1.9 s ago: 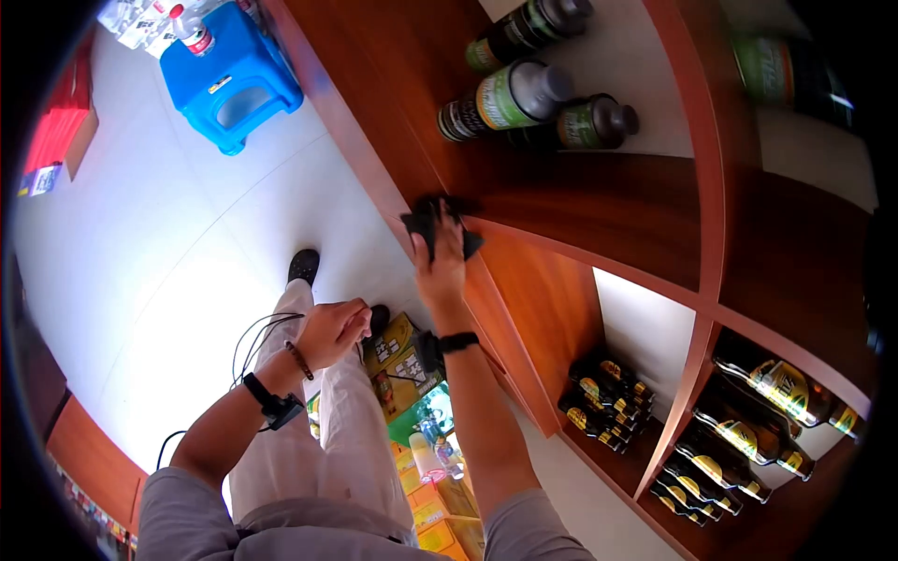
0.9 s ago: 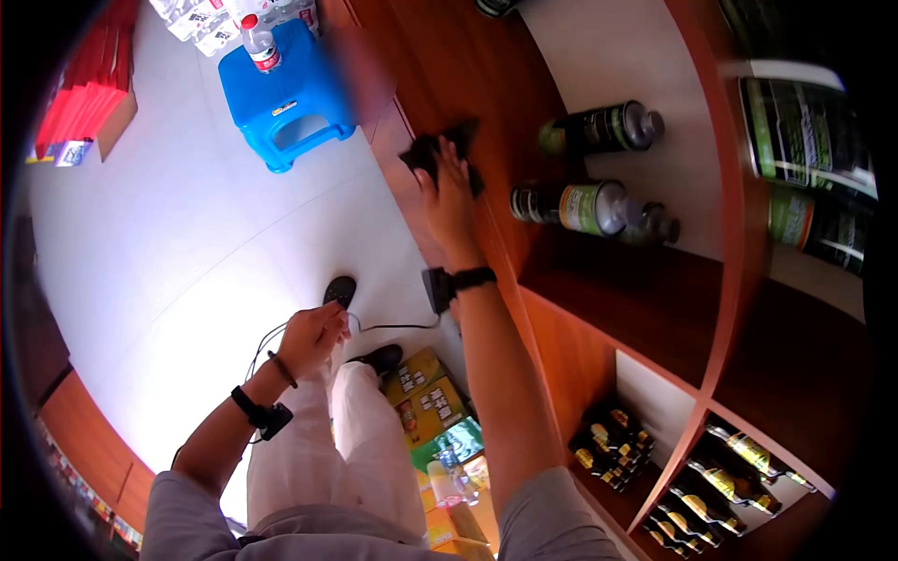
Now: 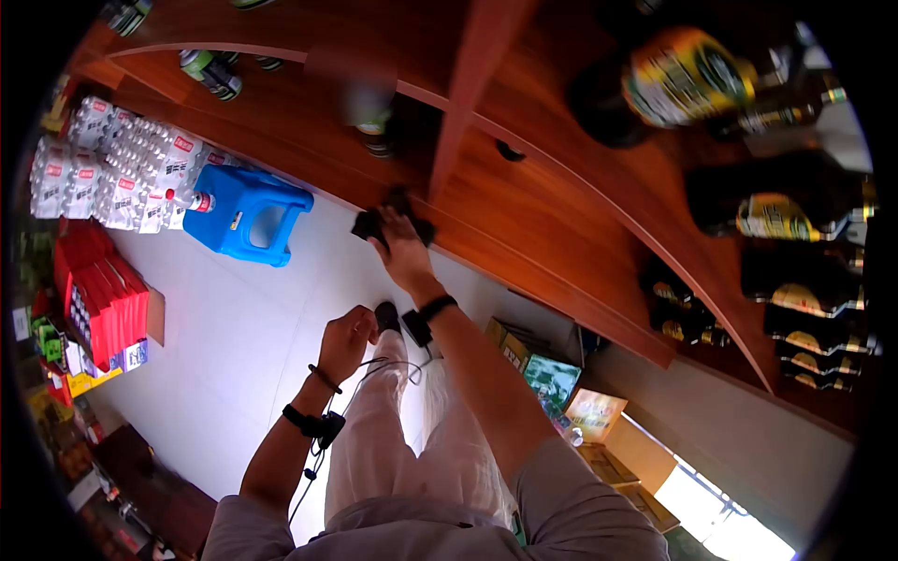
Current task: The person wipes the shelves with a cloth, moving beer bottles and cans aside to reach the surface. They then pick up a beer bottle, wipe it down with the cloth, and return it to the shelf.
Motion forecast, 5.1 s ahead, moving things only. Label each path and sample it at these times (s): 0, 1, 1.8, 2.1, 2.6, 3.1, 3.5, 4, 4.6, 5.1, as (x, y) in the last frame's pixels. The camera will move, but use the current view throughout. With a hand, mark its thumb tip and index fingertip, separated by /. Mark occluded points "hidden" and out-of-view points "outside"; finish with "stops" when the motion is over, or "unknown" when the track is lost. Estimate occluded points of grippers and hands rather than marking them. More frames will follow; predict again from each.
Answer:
black cloth: (393, 223) (581, 308) (674, 390) (677, 427) (628, 414) (598, 390) (607, 402) (628, 407) (642, 557) outside
dark beer bottle with gold label: hidden hidden (683, 303) (683, 303) (683, 303) (687, 305) (688, 334) (636, 419) (617, 532) hidden
left hand: (369, 317)/(373, 329) (518, 359)/(510, 370) (610, 383)/(600, 383) (681, 320)/(678, 299) (707, 311)/(695, 289) (712, 312)/(709, 288) (708, 347)/(709, 333) (679, 433)/(681, 414) outside/(718, 559) unknown
right hand: (379, 239)/(387, 216) (566, 319)/(584, 303) (687, 389)/(680, 382) (680, 451)/(687, 424) (638, 422)/(626, 407) (594, 403)/(592, 393) (598, 418)/(608, 406) (627, 423)/(637, 407) outside/(663, 529) outside

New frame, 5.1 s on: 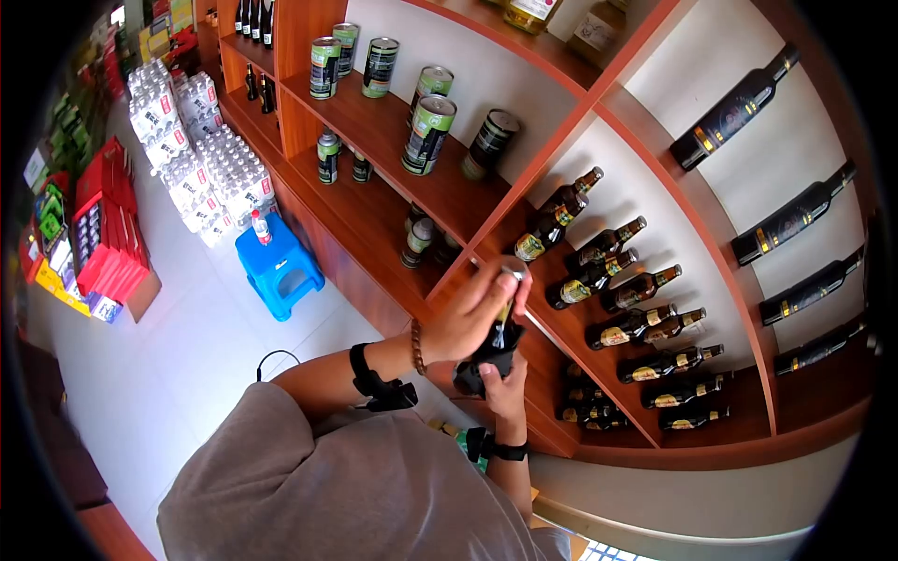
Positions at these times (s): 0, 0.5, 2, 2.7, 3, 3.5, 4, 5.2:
black cloth: (487, 365) (474, 348) (429, 339) (418, 354) (410, 348) (405, 361) (404, 353) (412, 382)
dark beer bottle with gold label: (492, 334) (468, 333) (428, 311) (406, 319) (384, 325) (366, 289) (383, 310) (373, 325)
left hand: (510, 279)/(527, 284) (486, 266)/(491, 284) (442, 231)/(414, 268) (407, 244)/(372, 274) (362, 253)/(348, 287) (334, 172)/(354, 227) (379, 225)/(348, 259) (351, 230)/(337, 264)
right hand: (480, 364)/(484, 345) (461, 343)/(471, 325) (412, 337)/(441, 303) (406, 351)/(418, 326) (403, 335)/(401, 322) (390, 362)/(397, 335) (386, 347)/(401, 315) (394, 373)/(402, 353)

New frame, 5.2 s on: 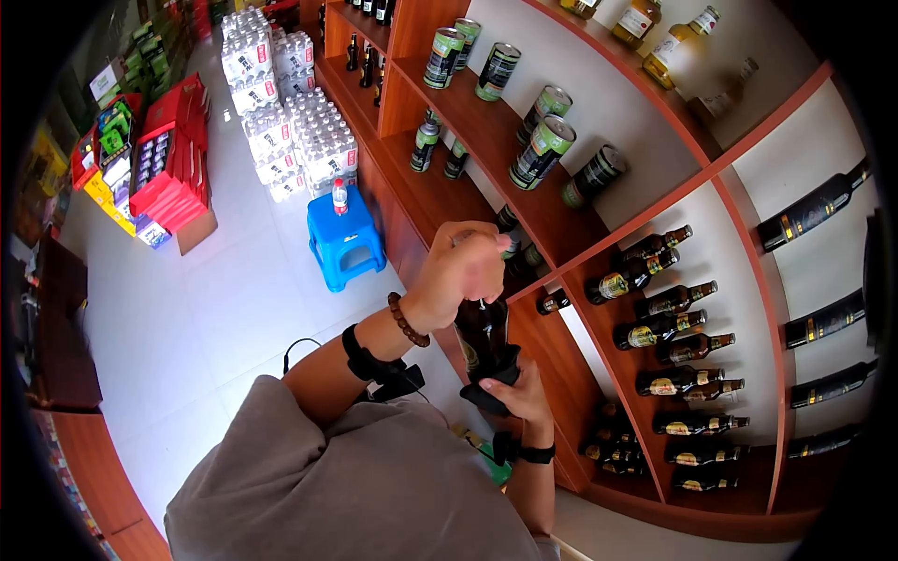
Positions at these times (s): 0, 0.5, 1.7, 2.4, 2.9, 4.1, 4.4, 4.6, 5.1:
black cloth: (491, 390) (489, 376) (512, 364) (554, 382) (557, 374) (559, 384) stops
dark beer bottle with gold label: (484, 330) (490, 319) (564, 365) (537, 348) (537, 357) (535, 317) stops
left hand: (498, 236)/(477, 265) (482, 215)/(451, 241) (571, 351)/(535, 356) (552, 340)/(528, 351) (572, 367)/(560, 372) (513, 328)/(514, 315) (513, 328)/(516, 312) (516, 329)/(522, 309) (514, 333)/(524, 308)
right hand: (477, 378)/(487, 360) (477, 372)/(485, 348) (545, 340)/(525, 349) (567, 394)/(568, 388) (502, 396)/(516, 377) (514, 325)/(522, 317) (514, 327)/(522, 321) (515, 329)/(523, 323) (518, 331)/(531, 322)

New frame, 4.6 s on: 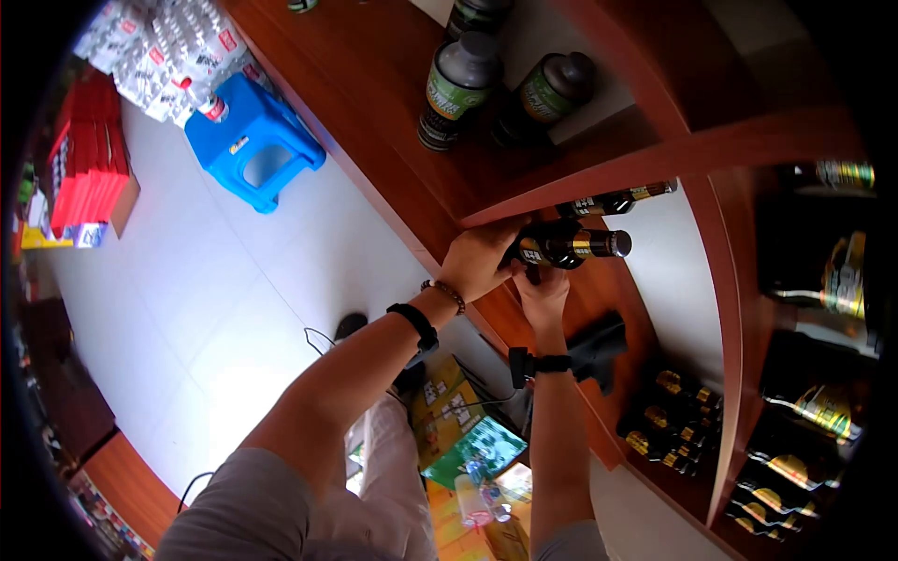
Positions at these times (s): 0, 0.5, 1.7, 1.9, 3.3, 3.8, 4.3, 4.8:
black cloth: (596, 349) (596, 349) (596, 349) (596, 349) (609, 372) (608, 367) (607, 406) (602, 450)
dark beer bottle with gold label: (564, 245) (570, 251) (567, 243) (564, 239) (603, 299) stops
left hand: (518, 264)/(527, 220) (514, 269)/(532, 219) (545, 185)/(559, 187) (548, 192)/(560, 195) (399, 365)/(402, 361) (416, 381)/(415, 379) (443, 414)/(437, 410) (489, 426)/(484, 423)
right hand: (515, 263)/(531, 246) (522, 269)/(549, 246) (606, 257)/(602, 231) (590, 243)/(591, 220) (605, 355)/(622, 353) (587, 364)/(609, 352) (587, 401)/(609, 396) (590, 446)/(603, 443)

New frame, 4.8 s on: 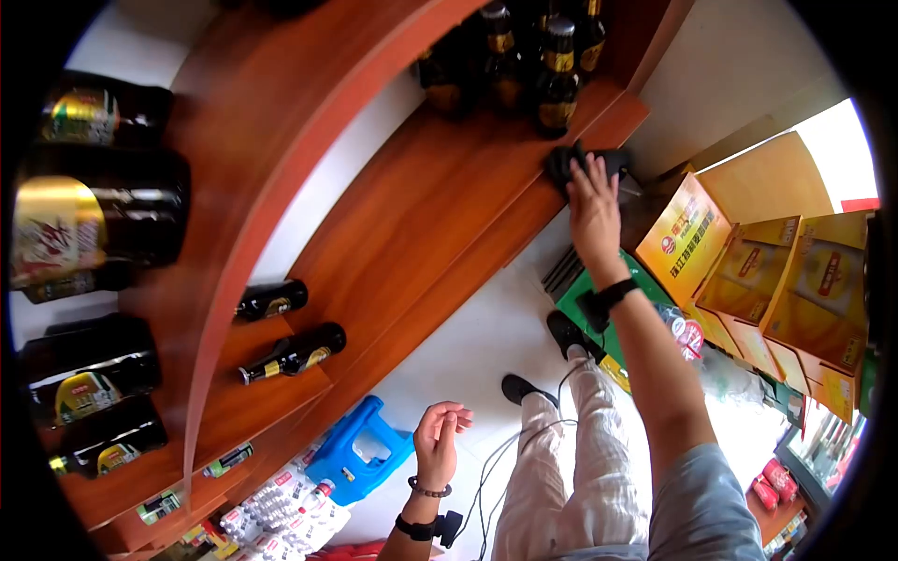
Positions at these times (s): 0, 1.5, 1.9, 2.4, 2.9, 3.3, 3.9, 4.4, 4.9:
black cloth: (584, 167) (574, 297) (632, 329) hidden hidden hidden hidden hidden hidden
dark beer bottle with gold label: (443, 81) (425, 79) (457, 260) hidden hidden hidden hidden hidden hidden
left hand: (452, 411)/(458, 407) (435, 42)/(423, 40) (473, 230)/(457, 203) unknown
right hand: (570, 196)/(566, 171) (590, 303)/(577, 291) (662, 332)/(628, 312) unknown

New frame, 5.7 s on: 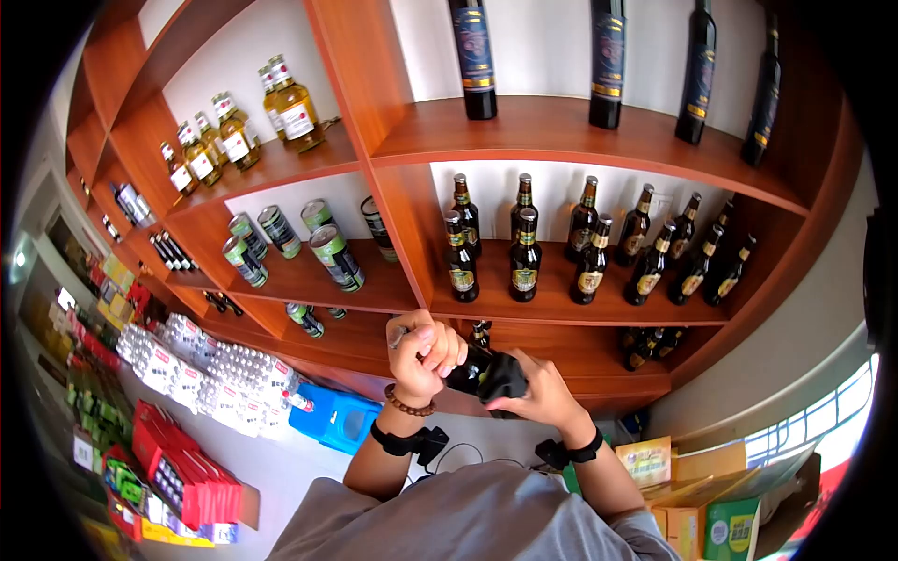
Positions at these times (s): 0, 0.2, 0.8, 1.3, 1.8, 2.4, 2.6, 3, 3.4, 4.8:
black cloth: (502, 380) (508, 399) (516, 383) (506, 377) (503, 377) (532, 395) (546, 393) (551, 372) (542, 408) (560, 339)
dark beer bottle with gold label: (467, 367) (459, 374) (461, 353) (466, 360) (473, 365) (465, 380) (474, 385) (481, 383) (545, 354) (538, 384)
left hand: (427, 327)/(421, 352) (424, 334)/(418, 358) (428, 291)/(437, 321) (452, 314)/(477, 325) (464, 322)/(481, 343) (472, 331)/(470, 369) (487, 336)/(482, 372) (484, 345)/(486, 381) (537, 373)/(518, 310) (547, 418)/(549, 392)
right hand: (486, 402)/(501, 358) (489, 404)/(497, 372) (500, 399)/(517, 359) (514, 347)/(522, 324) (484, 386)/(495, 344) (555, 361)/(527, 366) (553, 361)/(539, 369) (565, 343)/(537, 347) (555, 371)/(539, 366) (556, 349)/(552, 362)

